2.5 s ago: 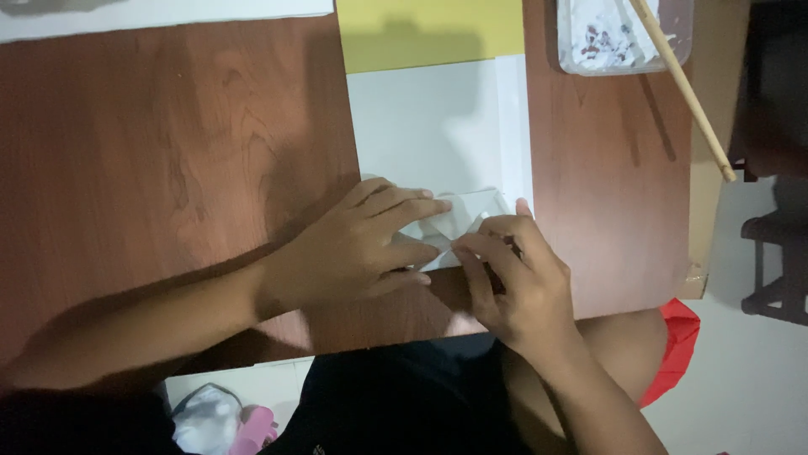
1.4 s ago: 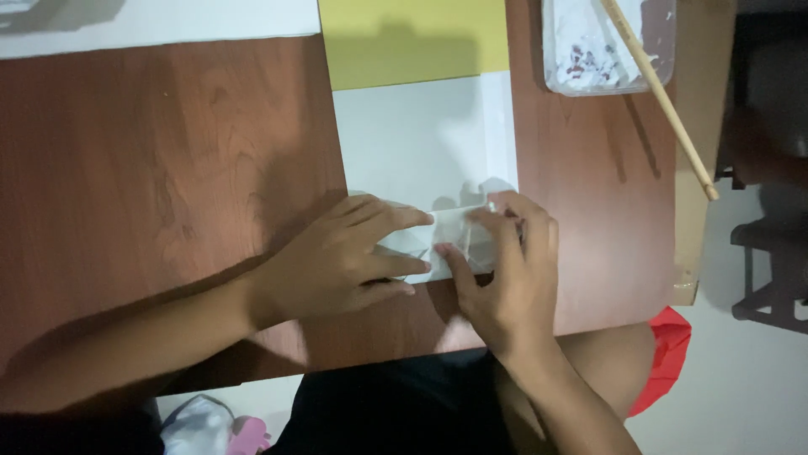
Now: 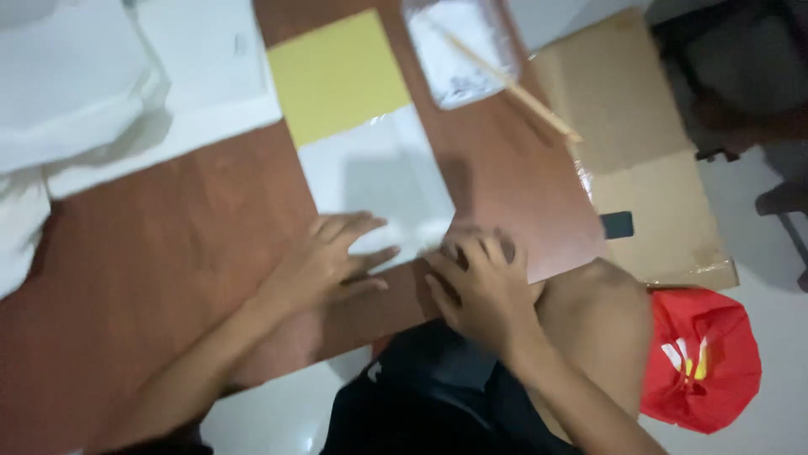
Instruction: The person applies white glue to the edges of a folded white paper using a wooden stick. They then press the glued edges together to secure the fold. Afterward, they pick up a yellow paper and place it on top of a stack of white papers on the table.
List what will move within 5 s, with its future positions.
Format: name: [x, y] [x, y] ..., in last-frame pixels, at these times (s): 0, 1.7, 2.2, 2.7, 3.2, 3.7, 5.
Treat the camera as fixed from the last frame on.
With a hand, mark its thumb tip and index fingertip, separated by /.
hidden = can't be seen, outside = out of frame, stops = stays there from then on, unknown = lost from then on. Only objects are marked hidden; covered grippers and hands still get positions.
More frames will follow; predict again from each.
folded white paper bag: [376, 192] [460, 289] [544, 336] [511, 268] [481, 206] [427, 227] [49, 86]
yellow cardboard template: [346, 99] [348, 181] [203, 176] [337, 177] [347, 197] stops
left hand: [391, 287]/[400, 255] [302, 274]/[295, 235] [36, 235]/[20, 205] [279, 159]/[167, 121] [477, 336]/[441, 364] [424, 312]/[425, 329] [40, 90]/[65, 106]
right hand: [431, 276]/[433, 261] [515, 315]/[513, 319] [477, 315]/[478, 319] unknown

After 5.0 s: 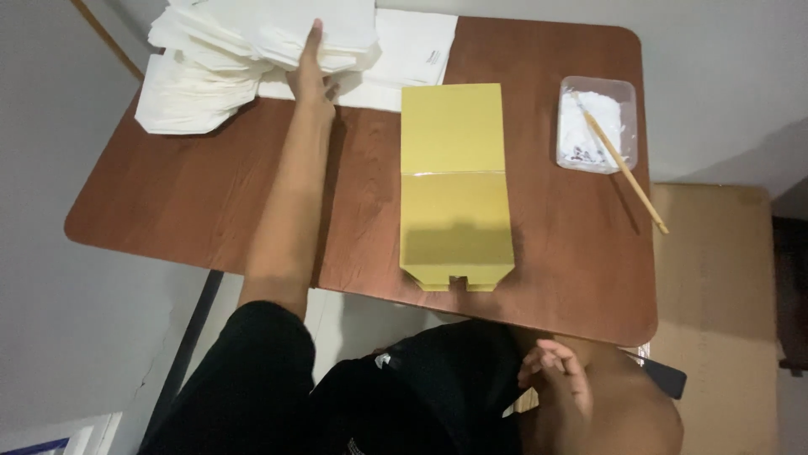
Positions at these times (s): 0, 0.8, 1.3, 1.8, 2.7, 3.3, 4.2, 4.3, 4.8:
folded white paper bag: [316, 28] [244, 15] hidden hidden hidden hidden hidden hidden hidden
left hand: [318, 25]/[308, 46] [257, 6]/[245, 37] [317, 108]/[287, 89] [352, 108]/[360, 100] [352, 104]/[351, 99] [350, 99]/[349, 99] stops
right hand: [545, 357]/[540, 345] [561, 362]/[550, 355] [561, 363]/[556, 355] [471, 318]/[462, 293] [453, 248]/[458, 236] [471, 248]/[472, 240] [433, 139]/[439, 151] [433, 121]/[432, 134] [435, 104]/[429, 107]

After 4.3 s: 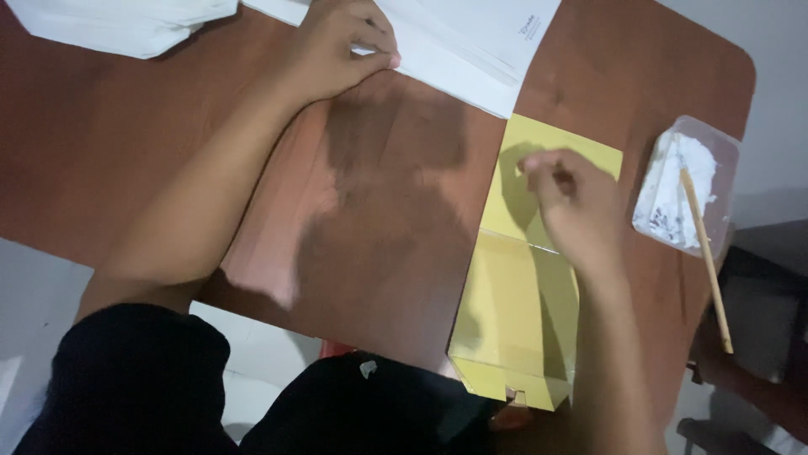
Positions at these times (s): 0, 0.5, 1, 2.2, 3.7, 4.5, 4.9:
white paper sheet: hidden hidden hidden hidden outside [342, 214] [338, 224]
stack of white sheets with printed logo: [452, 38] [452, 38] [460, 34] outside [561, 7] [556, 109] [556, 109]
left hand: [402, 58]/[394, 66] [400, 58]/[394, 63] [403, 34]/[397, 50] [395, 38]/[405, 38] [368, 13]/outside [193, 285]/[229, 283] [254, 289]/[273, 218]
right hand: [535, 160]/[521, 170] [528, 114]/[516, 115] [532, 115]/[519, 115] [475, 71]/[462, 62] outside [454, 356]/[447, 372] [462, 380]/[457, 369]

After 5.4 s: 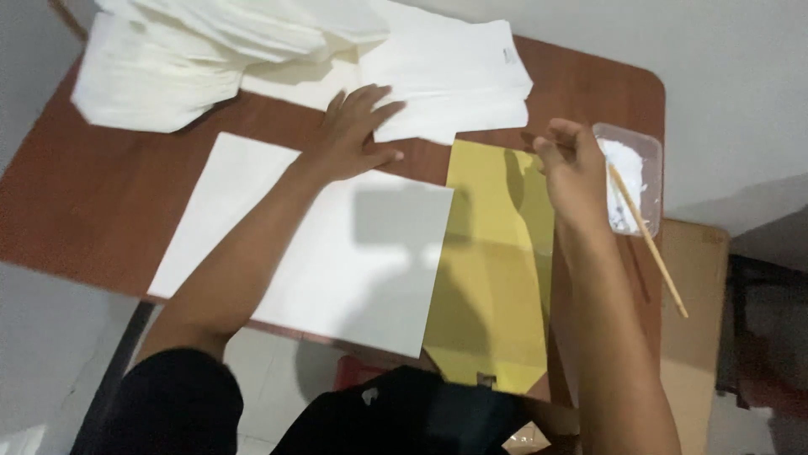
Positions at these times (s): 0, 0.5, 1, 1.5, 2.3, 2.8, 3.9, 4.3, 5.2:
yellow cardboard template: [495, 259] [495, 259] [495, 259] [495, 259] [505, 268] [515, 263] [507, 274] [527, 276] [500, 269]
white paper sheet: [307, 240] [307, 240] [307, 240] [307, 240] [305, 243] [286, 226] [258, 236] [262, 233] [271, 233]
stack of white sheets with printed logo: [439, 73] [432, 69] [408, 69] [415, 70] [404, 65] stops
left hand: [399, 153]/[402, 103] [363, 128]/[384, 99] [346, 116]/[380, 96] [377, 110]/[387, 94] [405, 348]/[396, 277] [397, 331]/[368, 263] [377, 358]/[399, 309] [365, 329]/[379, 270] [284, 257]/[280, 242]
right hand: [542, 138]/[548, 124] [516, 81]/[509, 92] [471, 106]/[470, 114] [479, 357]/[488, 305] [535, 389]/[533, 361] [565, 399]/[564, 384] [528, 405]/[520, 386] [585, 406]/[575, 388] [537, 404]/[531, 388]

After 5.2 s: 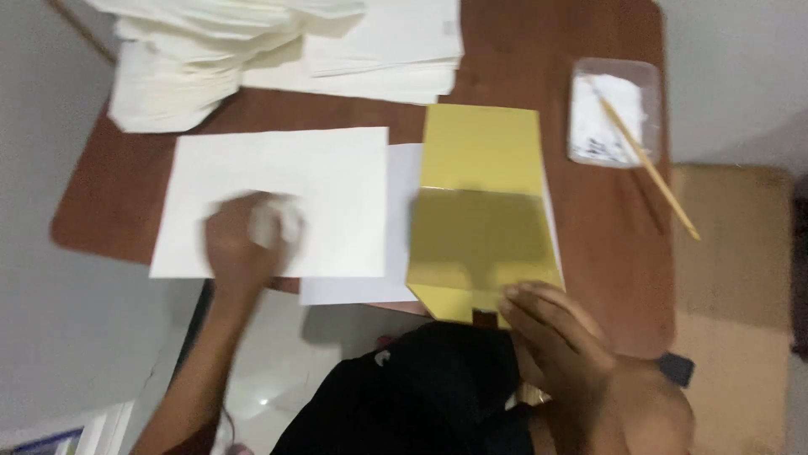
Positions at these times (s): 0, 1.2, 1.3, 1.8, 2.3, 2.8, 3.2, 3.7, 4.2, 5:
yellow cardboard template: [482, 210] [479, 210] [479, 209] [477, 214] [487, 205] [529, 182] [485, 181] [485, 177] [487, 177] [495, 180]
white paper sheet: [275, 202] [299, 193] [301, 190] [246, 202] [216, 205] stops
greyish-white paper sheet: [404, 225] [417, 226] [417, 226] [417, 226] [417, 226] [441, 243] [422, 229] [426, 226] [435, 224] [435, 224]
left hand: [281, 216]/[275, 202] [209, 243]/[165, 236] [207, 243]/[164, 236] [106, 222]/[101, 209] [327, 192]/[324, 163] [437, 238]/[443, 172] [419, 199]/[421, 151] [422, 198]/[425, 156] [421, 203]/[424, 157] [420, 207]/[426, 154]
right hand: [509, 322]/[503, 308] [496, 319]/[490, 313] [492, 320]/[491, 313] [499, 323]/[489, 318] [528, 310]/[523, 304] [597, 298]/[587, 303] [518, 277]/[506, 278] [488, 302]/[494, 287] [486, 289]/[510, 269] [488, 286]/[511, 265]

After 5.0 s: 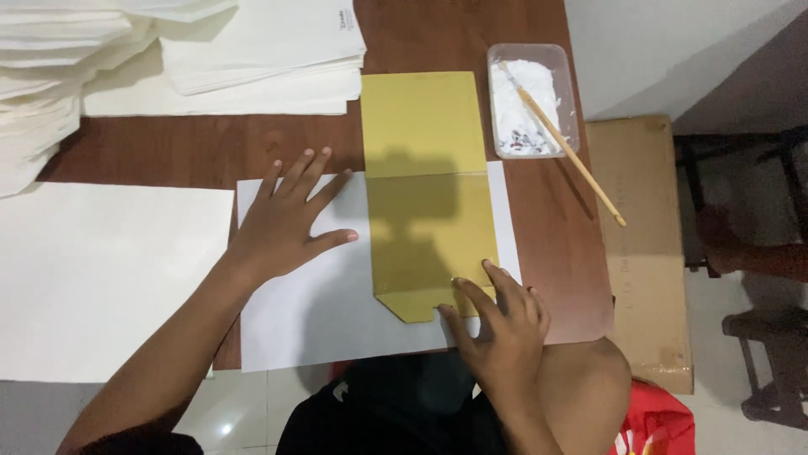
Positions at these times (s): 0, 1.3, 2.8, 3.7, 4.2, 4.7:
right hand: [443, 306]/[463, 281] [447, 308]/[463, 279] [461, 309]/[473, 286] [449, 311]/[466, 280] stops

